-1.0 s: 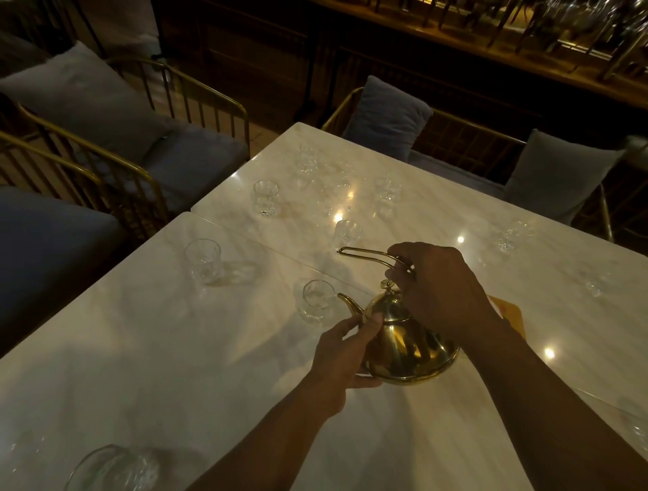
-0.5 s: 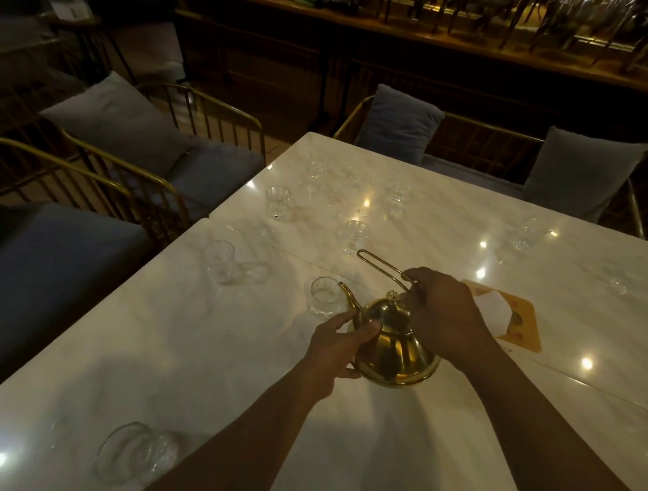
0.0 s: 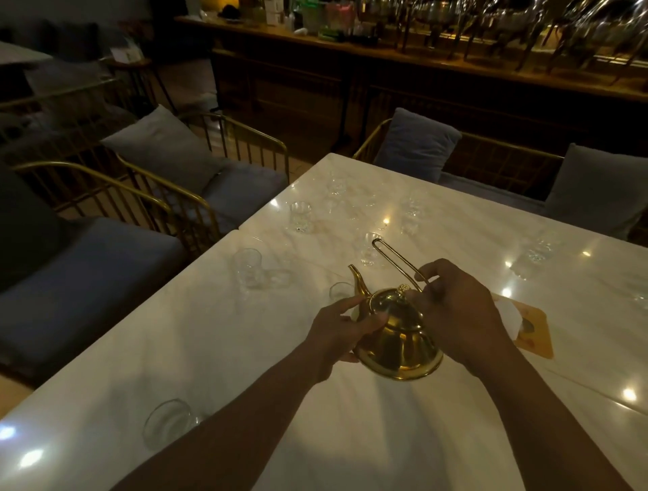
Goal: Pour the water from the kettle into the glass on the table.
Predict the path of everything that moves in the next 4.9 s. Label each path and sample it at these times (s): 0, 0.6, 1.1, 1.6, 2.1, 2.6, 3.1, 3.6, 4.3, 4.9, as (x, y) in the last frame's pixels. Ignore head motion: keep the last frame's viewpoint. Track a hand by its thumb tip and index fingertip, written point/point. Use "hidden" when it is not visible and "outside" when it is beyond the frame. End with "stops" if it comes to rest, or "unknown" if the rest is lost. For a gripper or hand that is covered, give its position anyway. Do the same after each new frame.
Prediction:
golden kettle: (397, 335) (270, 295) (236, 283) (237, 281) (244, 278) (242, 277) (236, 279) (238, 279) (241, 283) (229, 276)
left hand: (387, 316)/(371, 295) (264, 285)/(264, 267) (234, 268)/(237, 265) (229, 262)/(243, 268) (235, 261)/(246, 270) (236, 260)/(236, 266) (231, 262)/(234, 267) (232, 260)/(247, 270) (236, 263)/(245, 270) (225, 258)/(232, 266)
right hand: (409, 290)/(413, 276) (284, 264)/(291, 248) (246, 242)/(254, 227) (241, 229)/(251, 215) (241, 221)/(250, 210) (237, 219)/(250, 209) (234, 220)/(248, 212) (237, 222)/(248, 215) (240, 224)/(253, 211) (229, 216)/(244, 206)

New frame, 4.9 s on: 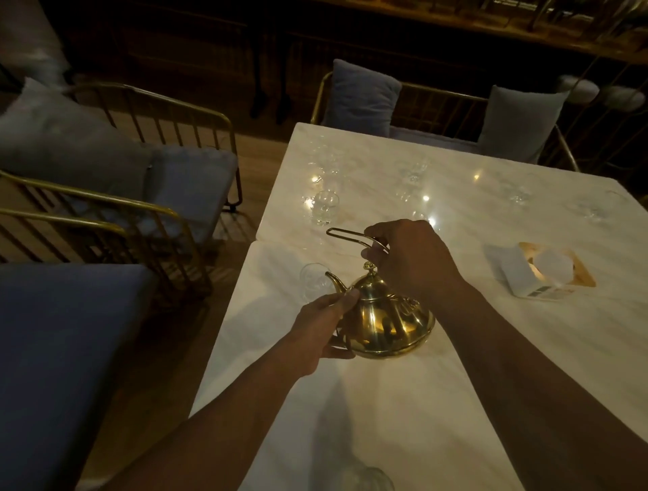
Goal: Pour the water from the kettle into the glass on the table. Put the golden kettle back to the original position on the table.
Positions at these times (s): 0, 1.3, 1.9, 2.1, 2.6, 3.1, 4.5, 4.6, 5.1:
golden kettle: (381, 316) (325, 332) (312, 260) (296, 204) (276, 113) (315, 101) (353, 111) (353, 114) (351, 119)
left hand: (357, 295)/(354, 299) (326, 312)/(328, 293) (338, 208)/(349, 224) (345, 151)/(351, 176) (321, 75)/(325, 84) (336, 70)/(341, 65) (366, 92)/(370, 92) (365, 95)/(369, 96) (362, 98)/(367, 98)
right hand: (363, 246)/(365, 227) (343, 308)/(348, 301) (339, 242)/(345, 232) (328, 186)/(336, 176) (305, 100)/(301, 86) (308, 125)/(340, 115) (348, 124)/(368, 123) (348, 126)/(367, 126) (350, 135)/(365, 136)

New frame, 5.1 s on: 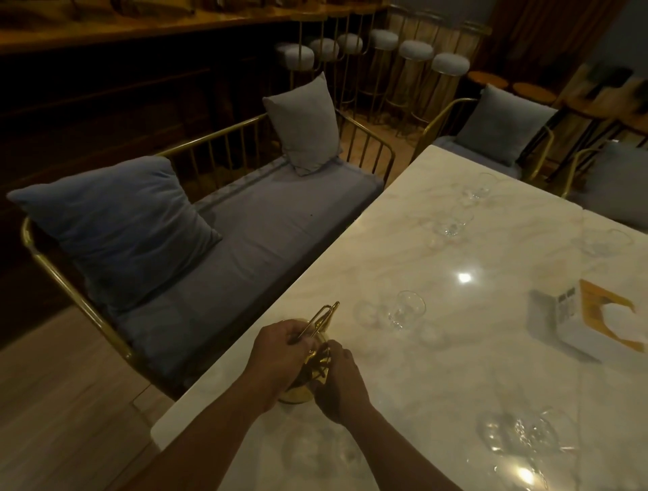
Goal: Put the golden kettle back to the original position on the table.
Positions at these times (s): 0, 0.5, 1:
right hand: (315, 381)/(326, 349) (305, 384)/(313, 353) (308, 394)/(320, 359)

